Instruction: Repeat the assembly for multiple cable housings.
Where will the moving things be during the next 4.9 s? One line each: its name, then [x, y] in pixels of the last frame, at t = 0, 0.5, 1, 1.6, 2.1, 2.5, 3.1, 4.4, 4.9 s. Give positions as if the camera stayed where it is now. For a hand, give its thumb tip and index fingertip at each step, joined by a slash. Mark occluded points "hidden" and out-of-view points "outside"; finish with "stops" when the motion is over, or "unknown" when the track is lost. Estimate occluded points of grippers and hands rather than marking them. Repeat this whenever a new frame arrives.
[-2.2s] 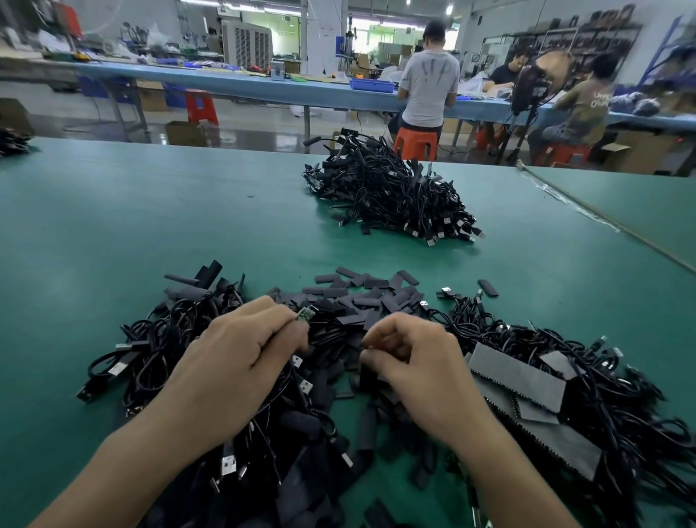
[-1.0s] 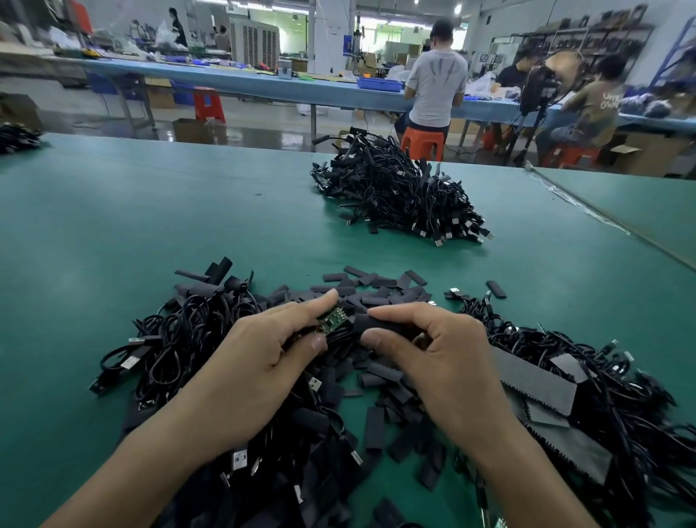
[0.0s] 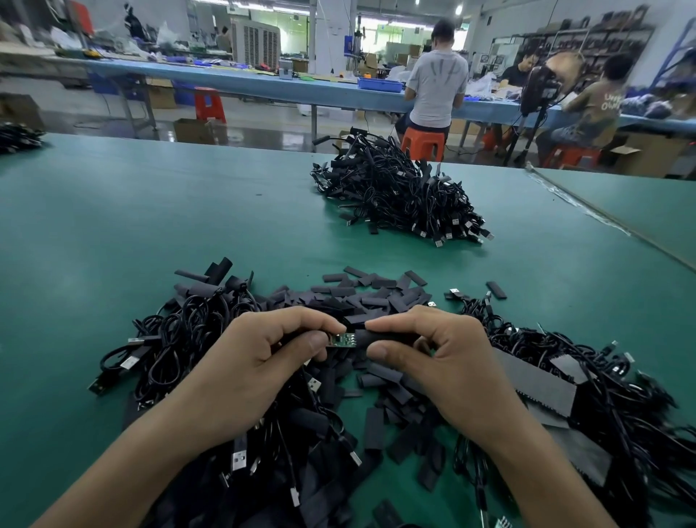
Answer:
black USB cable with green circuit board: [343, 340] [349, 341] [347, 344] [345, 343] [343, 343] [343, 347] [338, 342] [338, 355] [339, 357]
flat black housing sleeve: [378, 339] [383, 338] [382, 337] [383, 336] [381, 341] [377, 346] [372, 340] [367, 354] [373, 357]
left hand: [322, 338]/[350, 326] [326, 345]/[347, 331] [327, 346]/[351, 330] [324, 343]/[344, 336] [329, 337]/[339, 337] [328, 348]/[345, 340] [336, 351]/[326, 339] [341, 358]/[342, 356] [335, 370]/[346, 362]
right hand: [367, 354]/[365, 325] [374, 355]/[365, 322] [368, 355]/[367, 318] [365, 350]/[363, 316] [369, 359]/[367, 332] [361, 366]/[359, 331] [360, 351]/[359, 325] [356, 353]/[352, 333] [356, 360]/[352, 340]

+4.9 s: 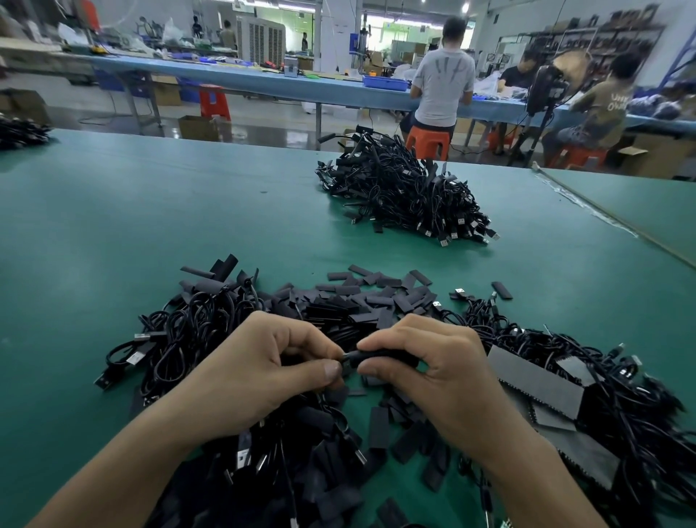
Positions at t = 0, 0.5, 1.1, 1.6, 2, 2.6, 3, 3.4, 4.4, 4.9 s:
black USB cable with green circuit board: [344, 357] [342, 361] [341, 340] [341, 349] [274, 270] hidden hidden hidden hidden hidden
flat black housing sleeve: [377, 357] [374, 363] [360, 322] [357, 336] [286, 246] hidden hidden hidden hidden hidden
black USB cable with green circuit board: hidden hidden hidden hidden [432, 339] [369, 280] [259, 254] [320, 301] [341, 318] [332, 311]
flat black housing sleeve: hidden hidden hidden hidden hidden hidden hidden [380, 380] [380, 338] [374, 341]
left hand: [339, 370]/[350, 362] [352, 372]/[351, 362] [339, 350]/[343, 347] [342, 351]/[344, 353] [283, 279]/[272, 314] [351, 319]/[351, 320] [284, 277]/[314, 303] [320, 311]/[337, 332] [335, 328]/[349, 340] [339, 322]/[358, 339]
right hand: [360, 361]/[356, 340] [350, 371]/[346, 340] [359, 333]/[371, 302] [363, 324]/[377, 325] [423, 337]/[423, 316] [386, 319]/[386, 300] [381, 351]/[358, 326] [367, 378]/[359, 360] [368, 348]/[362, 330] [361, 359]/[363, 326]

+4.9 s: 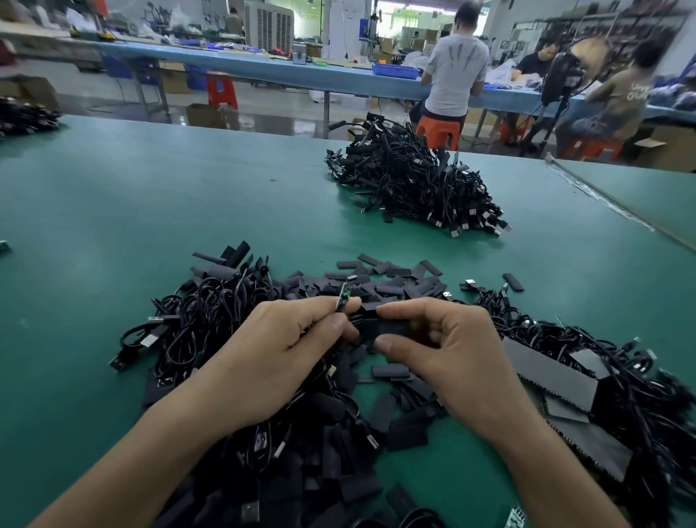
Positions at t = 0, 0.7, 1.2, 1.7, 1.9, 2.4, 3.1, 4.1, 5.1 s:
black USB cable with green circuit board: [344, 297] [353, 308] [355, 325] [352, 326] [351, 323] [351, 313] [355, 337] [357, 335] [357, 344]
flat black housing sleeve: [386, 328] [394, 323] [396, 320] [392, 325] [392, 321] [395, 327] [394, 330] [399, 336] [386, 346]
left hand: [351, 308]/[370, 326] [341, 325]/[357, 332] [340, 323]/[363, 319] [332, 314]/[347, 336] [330, 310]/[349, 328] [333, 310]/[350, 317] [339, 321]/[359, 338] [343, 321]/[359, 334] [351, 331]/[361, 346]
right hand: [372, 346]/[375, 313] [380, 338]/[386, 315] [383, 329]/[385, 315] [386, 339]/[384, 316] [389, 329]/[385, 312] [383, 343]/[385, 315] [387, 341]/[381, 323] [392, 352]/[384, 324] [378, 367]/[371, 340]

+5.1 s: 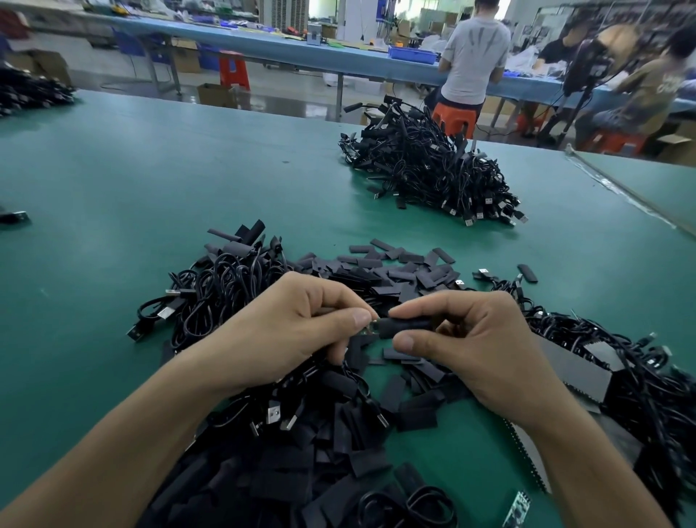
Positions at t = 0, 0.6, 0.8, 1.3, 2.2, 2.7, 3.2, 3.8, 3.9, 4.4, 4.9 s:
black USB cable with green circuit board: [373, 324] [372, 311] [368, 319] [373, 322] [359, 304] [367, 306] [268, 249] hidden hidden hidden hidden
flat black housing sleeve: [405, 327] [404, 312] [400, 316] [407, 321] [379, 292] [382, 298] [285, 229] hidden hidden hidden hidden
green circuit board panel with cables: hidden hidden hidden hidden hidden hidden hidden hidden hidden [550, 231] [543, 245]
left hand: [368, 312]/[377, 327] [368, 302]/[372, 328] [364, 307]/[370, 333] [364, 322]/[374, 331] [353, 299]/[362, 319] [367, 307]/[375, 297] [283, 253]/[275, 240] [305, 272]/[302, 268] [307, 270]/[304, 267] [308, 280]/[303, 273] [311, 286]/[307, 279]
right hand: [396, 347]/[389, 320] [392, 324]/[393, 302] [384, 332]/[385, 300] [384, 327]/[385, 312] [377, 306]/[390, 271] [395, 295]/[400, 287] [430, 323]/[417, 309] [494, 353]/[498, 318] [490, 351]/[492, 316] [511, 224]/[513, 197] [482, 247]/[487, 243]

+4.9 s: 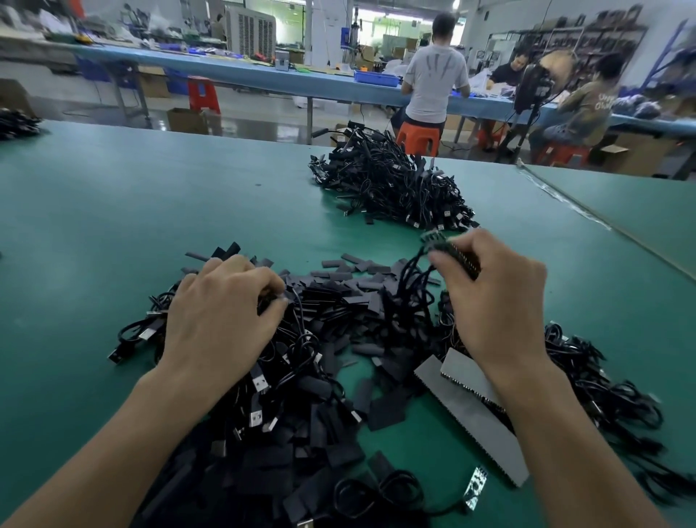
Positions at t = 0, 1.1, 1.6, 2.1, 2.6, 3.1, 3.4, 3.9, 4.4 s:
green circuit board panel with cables: [452, 250] [361, 300] [352, 307] [424, 307] [458, 321] [465, 332] stops
black USB cable with green circuit board: hidden hidden hidden [293, 270] [134, 210] [304, 259] [310, 275] [316, 291] [304, 286]
left hand: [286, 298]/[282, 292] [359, 316]/[356, 309] [353, 316]/[348, 316] [301, 266]/[307, 280] [155, 206]/[153, 218] [294, 267]/[304, 245] [301, 279]/[300, 282] [309, 292]/[311, 286] [288, 289]/[308, 284]
right hand: [430, 254]/[434, 251] [357, 312]/[366, 312] [354, 318]/[343, 317] [405, 308]/[416, 299] [449, 318]/[453, 312] [395, 304]/[378, 285] [355, 343]/[345, 301] [354, 337]/[366, 306] [362, 336]/[367, 317]

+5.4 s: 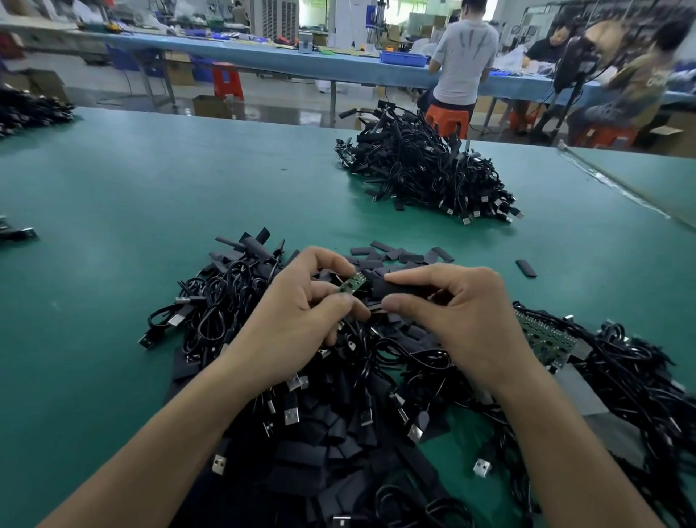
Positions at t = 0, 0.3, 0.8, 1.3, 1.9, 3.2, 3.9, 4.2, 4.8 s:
green circuit board panel with cables: [543, 339] [543, 339] [543, 339] [543, 339] [543, 339] [543, 339] [543, 339] [543, 339] [496, 292]
black USB cable with green circuit board: [352, 284] [367, 293] [371, 297] [373, 303] [367, 298] [361, 300] [350, 291] [316, 260] [271, 260]
flat black housing sleeve: [396, 288] [406, 290] [410, 297] [405, 301] [398, 298] [393, 298] [370, 277] [334, 241] hidden
left hand: [346, 296]/[351, 281] [352, 298]/[359, 290] [354, 296]/[365, 291] [355, 302]/[367, 298] [361, 295]/[358, 289] [353, 297]/[365, 310] [343, 286]/[353, 294] [326, 262]/[319, 249] [283, 262]/[278, 251]
right hand: [380, 305]/[381, 277] [397, 298]/[392, 282] [395, 311]/[392, 284] [391, 317]/[389, 290] [384, 310]/[379, 283] [373, 309]/[371, 272] [376, 278]/[386, 266] [417, 282]/[416, 272] [461, 292]/[454, 264]

